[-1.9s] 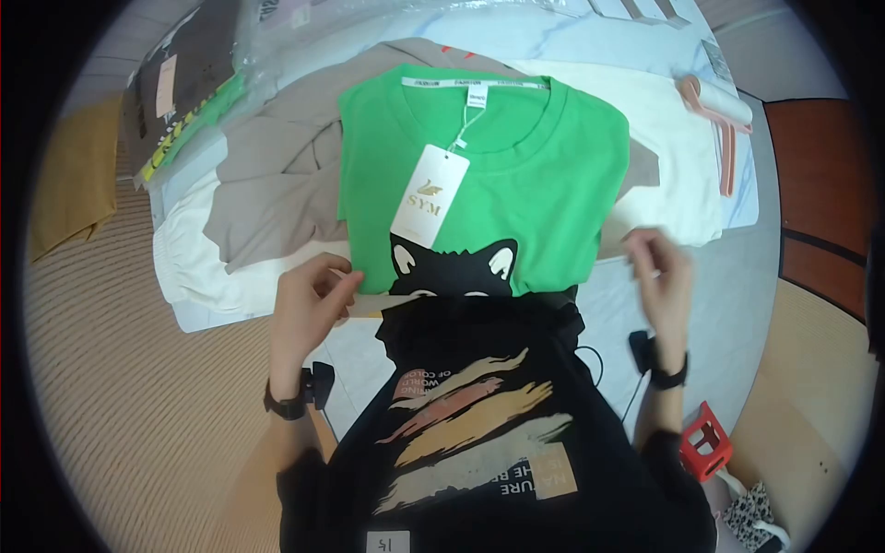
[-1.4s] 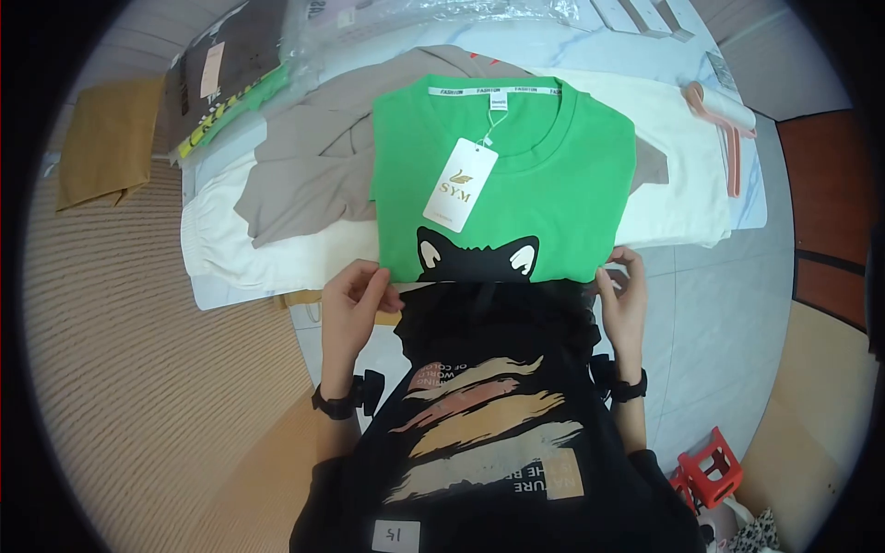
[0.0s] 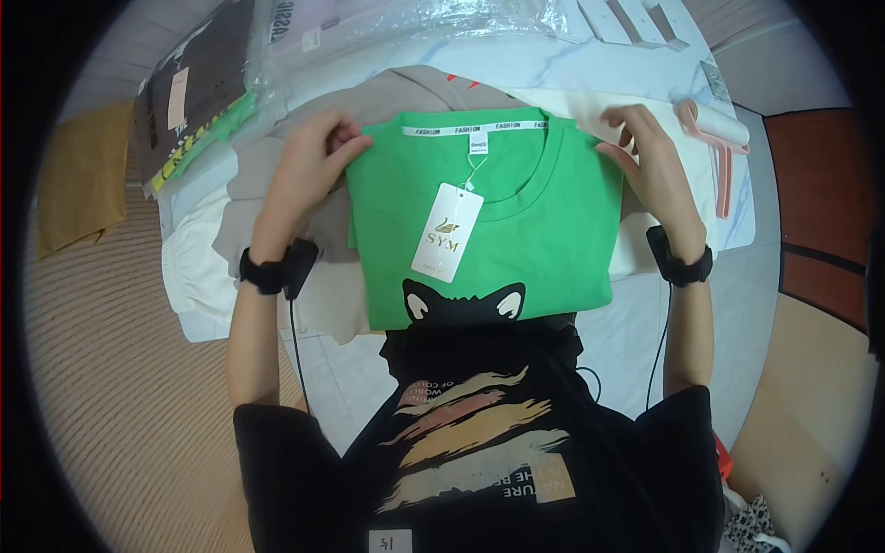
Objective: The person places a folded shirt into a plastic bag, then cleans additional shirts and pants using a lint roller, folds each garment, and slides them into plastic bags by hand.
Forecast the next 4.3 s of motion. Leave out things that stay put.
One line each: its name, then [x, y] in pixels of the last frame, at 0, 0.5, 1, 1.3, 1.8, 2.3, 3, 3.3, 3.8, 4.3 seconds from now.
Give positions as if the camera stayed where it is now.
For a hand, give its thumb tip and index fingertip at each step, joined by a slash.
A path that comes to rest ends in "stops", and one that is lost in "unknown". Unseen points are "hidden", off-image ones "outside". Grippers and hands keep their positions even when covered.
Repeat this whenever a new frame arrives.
left hand: [363, 140]/[353, 136] [342, 164]/[348, 147] [335, 146]/[333, 135] [354, 154]/[345, 151] [339, 125]/[337, 133] [358, 194]/[364, 200] [350, 160]/[348, 156] [323, 169]/[319, 169] [345, 225]/[345, 235] [363, 217]/[368, 211]
right hand: [602, 148]/[607, 126] [602, 161]/[608, 145] [604, 148]/[603, 150] [618, 148]/[619, 157] [626, 136]/[629, 138] [599, 241]/[613, 245] [582, 275]/[603, 277] [608, 269]/[618, 272] [611, 267]/[620, 276] [611, 263]/[616, 263]

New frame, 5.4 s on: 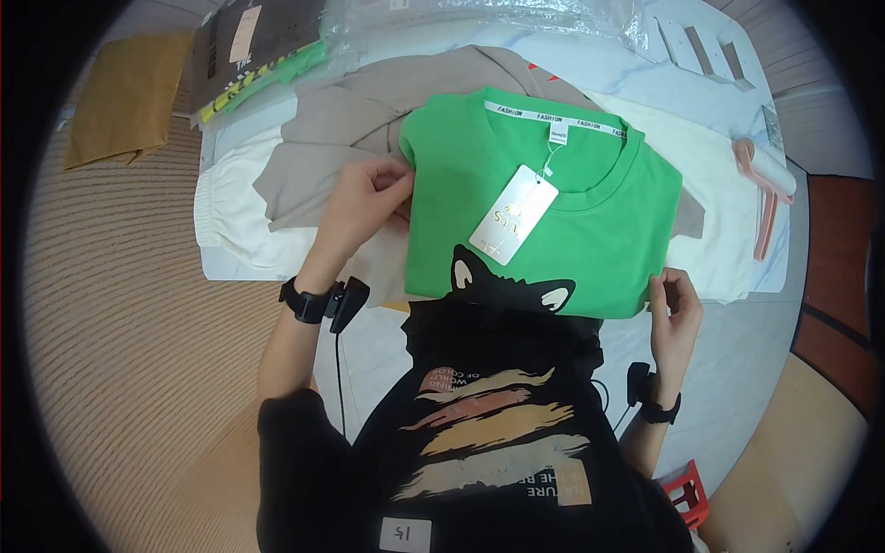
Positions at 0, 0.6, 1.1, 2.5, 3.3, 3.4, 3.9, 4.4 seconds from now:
clear plastic bag printed CLASSIC TREND: [487, 14] [487, 14] [487, 14] [487, 14] [487, 14] [487, 14] [487, 14] [334, 179]
left hand: [416, 171]/[418, 188] [390, 185]/[388, 196] [417, 247]/[409, 251] [399, 110]/[396, 81] [423, 235]/[421, 168] [376, 189]/[363, 138] [341, 18]/[347, 24] [227, 239]/[237, 235]
right hand: [655, 277]/[655, 282] [665, 277]/[665, 284] [647, 293]/[648, 295] [678, 155]/[689, 132] [627, 274]/[656, 220] [664, 262]/[689, 218] [590, 235]/[586, 204] [410, 269]/[393, 268]

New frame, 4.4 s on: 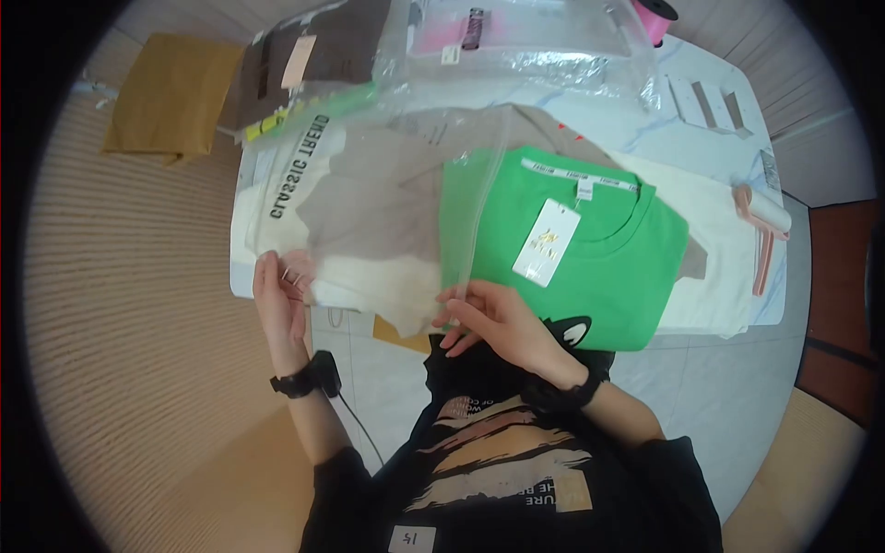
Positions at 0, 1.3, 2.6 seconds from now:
clear plastic bag printed CLASSIC TREND: [380, 214] [363, 259] [361, 244]
left hand: [270, 257]/[281, 255] [345, 293]/[340, 318] [481, 362]/[483, 346]
right hand: [456, 301]/[437, 300] [408, 343]/[399, 336] [634, 349]/[619, 352]

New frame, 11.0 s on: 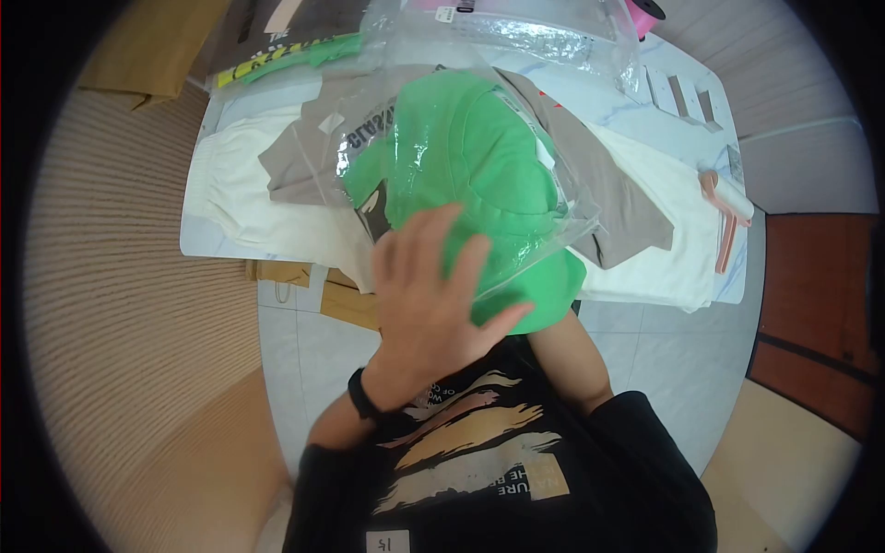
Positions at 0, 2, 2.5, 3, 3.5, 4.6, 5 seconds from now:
clear plastic bag printed CLASSIC TREND: hidden [448, 215] [459, 216] [464, 215] [469, 215] [482, 216] [472, 216]
left hand: [478, 272]/[467, 253] [410, 285]/[413, 265] [405, 259]/[413, 252] [345, 209]/[344, 180] [385, 194]/[392, 148] [381, 314]/[387, 312] [430, 308]/[463, 314]

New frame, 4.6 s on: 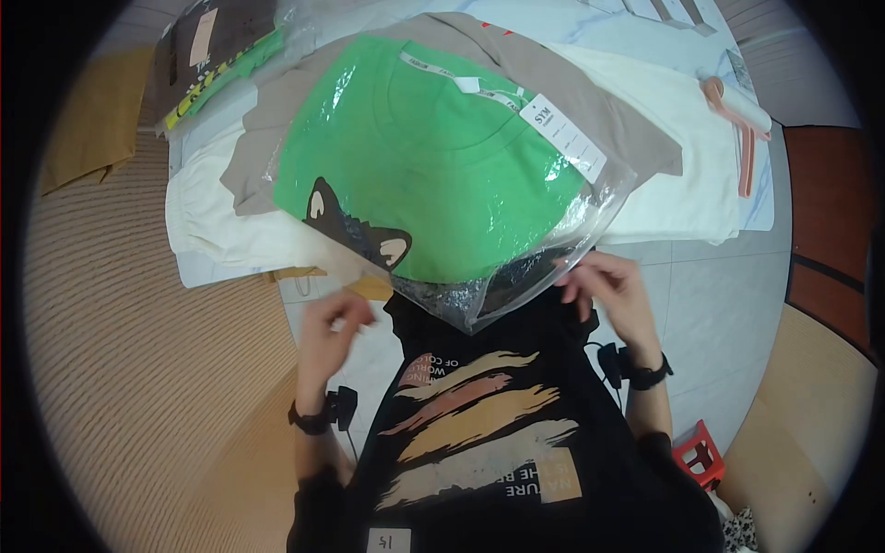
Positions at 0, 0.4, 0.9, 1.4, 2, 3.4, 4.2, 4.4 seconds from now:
green T-shirt with cat print: [429, 163] [418, 165] [465, 204] [465, 195] [463, 202] [465, 202] [404, 193] [372, 203]
clear plastic bag printed CLASSIC TREND: [445, 177] [434, 179] [481, 214] [481, 202] [479, 206] [479, 206] [406, 190] [367, 195]
left hand: [361, 305]/[369, 302] [407, 290]/[445, 289] [405, 347]/[417, 320] [341, 130]/[322, 147] [346, 123]/[325, 149] [353, 142]/[339, 140] [261, 196]/[283, 183] [216, 229]/[227, 204]
right hand: [583, 266]/[566, 256] [542, 286]/[535, 266] [593, 280]/[595, 253] [615, 264]/[587, 249] [573, 292]/[573, 277] [565, 284]/[560, 264] [542, 229]/[538, 223] [534, 193]/[539, 177]

